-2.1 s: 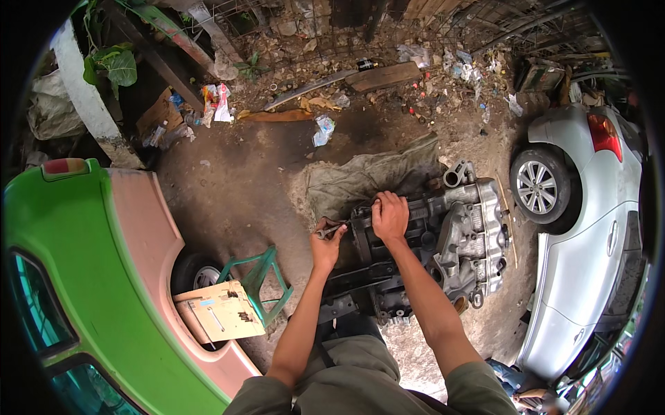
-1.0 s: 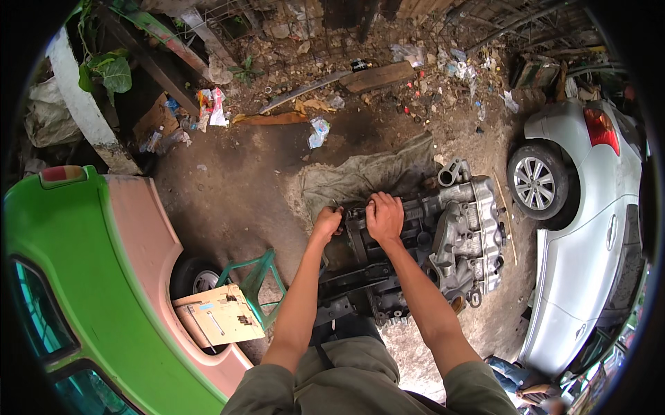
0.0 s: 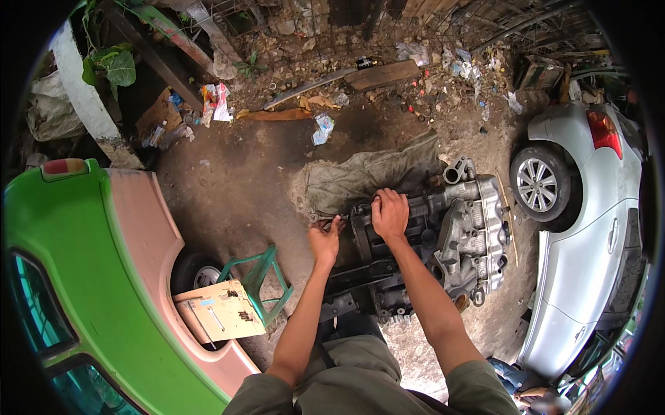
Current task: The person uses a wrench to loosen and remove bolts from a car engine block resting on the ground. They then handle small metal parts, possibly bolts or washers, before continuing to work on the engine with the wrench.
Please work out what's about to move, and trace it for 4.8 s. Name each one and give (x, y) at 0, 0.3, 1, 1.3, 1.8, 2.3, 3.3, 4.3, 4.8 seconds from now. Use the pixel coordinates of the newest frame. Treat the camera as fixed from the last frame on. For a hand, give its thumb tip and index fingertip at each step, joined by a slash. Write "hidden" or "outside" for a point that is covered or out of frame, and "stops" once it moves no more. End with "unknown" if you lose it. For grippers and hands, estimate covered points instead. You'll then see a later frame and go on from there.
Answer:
metal combination wrench: (326, 223) (332, 230) (345, 203) (343, 206) (341, 194) (344, 203) (327, 223) (345, 203) (341, 200)
left hand: (337, 218)/(334, 214) (342, 223)/(338, 220) (349, 203)/(350, 209) (348, 203)/(348, 212) (344, 195)/(343, 203) (351, 201)/(345, 209) (338, 216)/(336, 218) (351, 200)/(345, 209) (346, 199)/(336, 206)

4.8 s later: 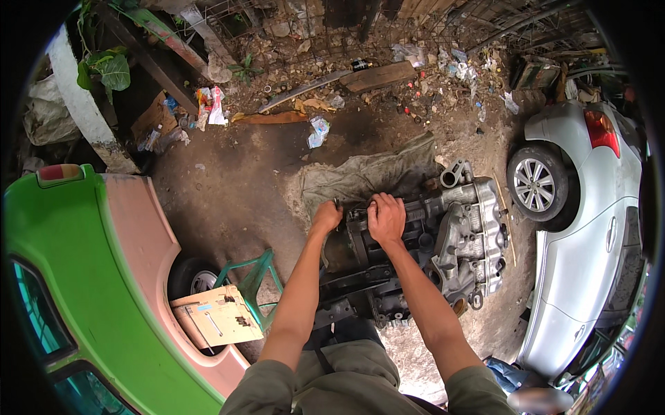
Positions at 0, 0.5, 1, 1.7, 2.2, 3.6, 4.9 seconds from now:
metal combination wrench: (337, 204) (319, 220) (326, 227) (329, 230) (329, 226) (340, 208) (324, 223)
left hand: (342, 203)/(332, 210) (324, 217)/(324, 218) (333, 222)/(332, 225) (335, 226)/(334, 223) (335, 223)/(334, 219) (347, 202)/(344, 216) (333, 224)/(330, 218)
right hand: (372, 204)/(373, 202) (372, 204)/(373, 203) (372, 203)/(373, 201) (371, 202)/(373, 195) (381, 218)/(384, 195) (382, 224)/(383, 205) (382, 224)/(383, 206)

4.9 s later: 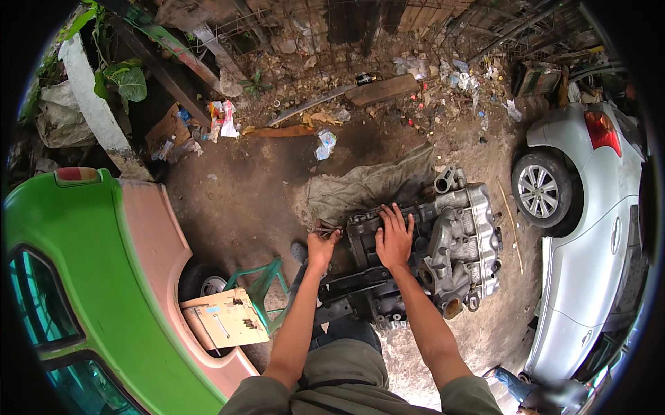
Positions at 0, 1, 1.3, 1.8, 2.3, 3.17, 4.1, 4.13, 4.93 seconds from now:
metal combination wrench: (327, 229) (331, 238) (334, 242) (344, 220) (346, 216) (348, 208) (349, 206) (349, 206) (327, 231)
left hand: (337, 230)/(333, 225) (344, 231)/(336, 227) (344, 236)/(340, 232) (346, 214)/(345, 226) (350, 207)/(345, 221) (353, 208)/(345, 218) (348, 208)/(344, 215) (348, 207)/(343, 214) (328, 226)/(327, 231)

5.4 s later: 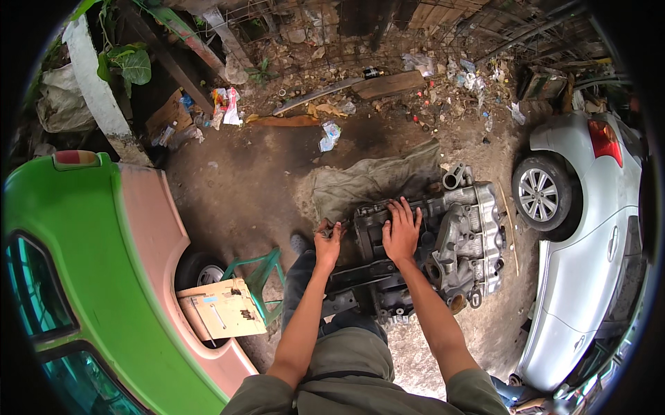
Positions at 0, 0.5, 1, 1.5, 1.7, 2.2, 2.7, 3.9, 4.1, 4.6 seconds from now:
metal combination wrench: (329, 229) (337, 234) (340, 232) (340, 233) (340, 226) (337, 230) (337, 232) (347, 216) (348, 215) (350, 205)
left hand: (338, 222)/(338, 225) (343, 226)/(343, 226) (346, 227)/(343, 228) (349, 234)/(343, 232) (349, 229)/(344, 223) (349, 224)/(348, 225) (349, 225)/(341, 232) (348, 210)/(349, 215) (350, 210)/(350, 215) (356, 205)/(349, 215)

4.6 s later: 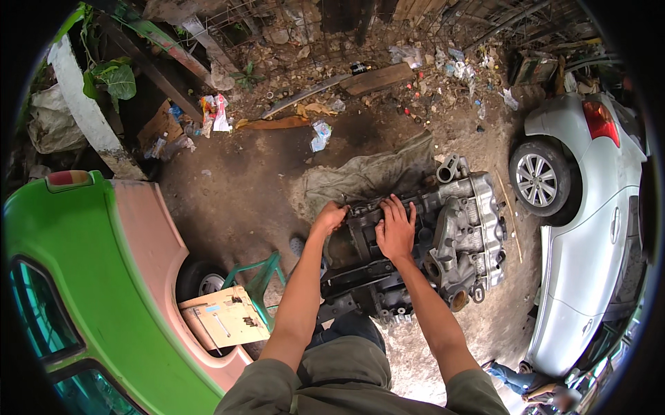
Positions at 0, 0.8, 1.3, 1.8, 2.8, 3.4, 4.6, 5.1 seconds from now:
metal combination wrench: (344, 204) (340, 204) (341, 201) (320, 212) (336, 236) (336, 234) (341, 220) (321, 221)
left hand: (350, 204)/(344, 215) (346, 205)/(350, 212) (345, 205)/(345, 212) (331, 213)/(329, 211) (342, 227)/(341, 226) (341, 227)/(341, 230) (345, 209)/(345, 218) (336, 218)/(333, 217)

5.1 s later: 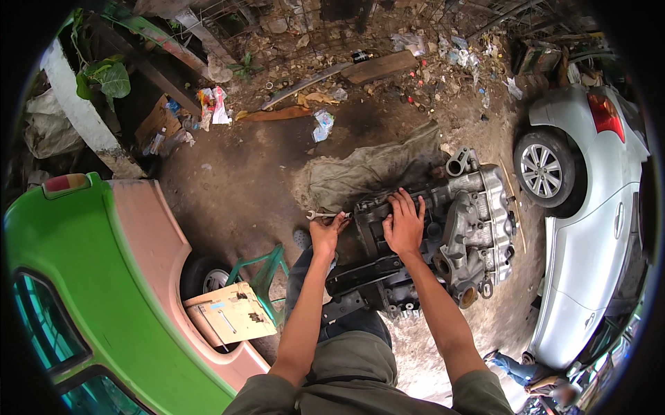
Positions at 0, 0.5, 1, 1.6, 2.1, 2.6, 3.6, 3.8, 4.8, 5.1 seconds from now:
metal combination wrench: (326, 215) (336, 226) (341, 226) (344, 210) (328, 200) (332, 225) (342, 218) (342, 214) (342, 233) (340, 228)
left hand: (342, 212)/(338, 211) (346, 218)/(343, 219) (349, 218)/(344, 221) (351, 204)/(350, 211) (338, 197)/(336, 203) (343, 214)/(344, 217) (349, 209)/(348, 216) (344, 203)/(344, 211) (349, 222)/(348, 233) (347, 218)/(343, 222)

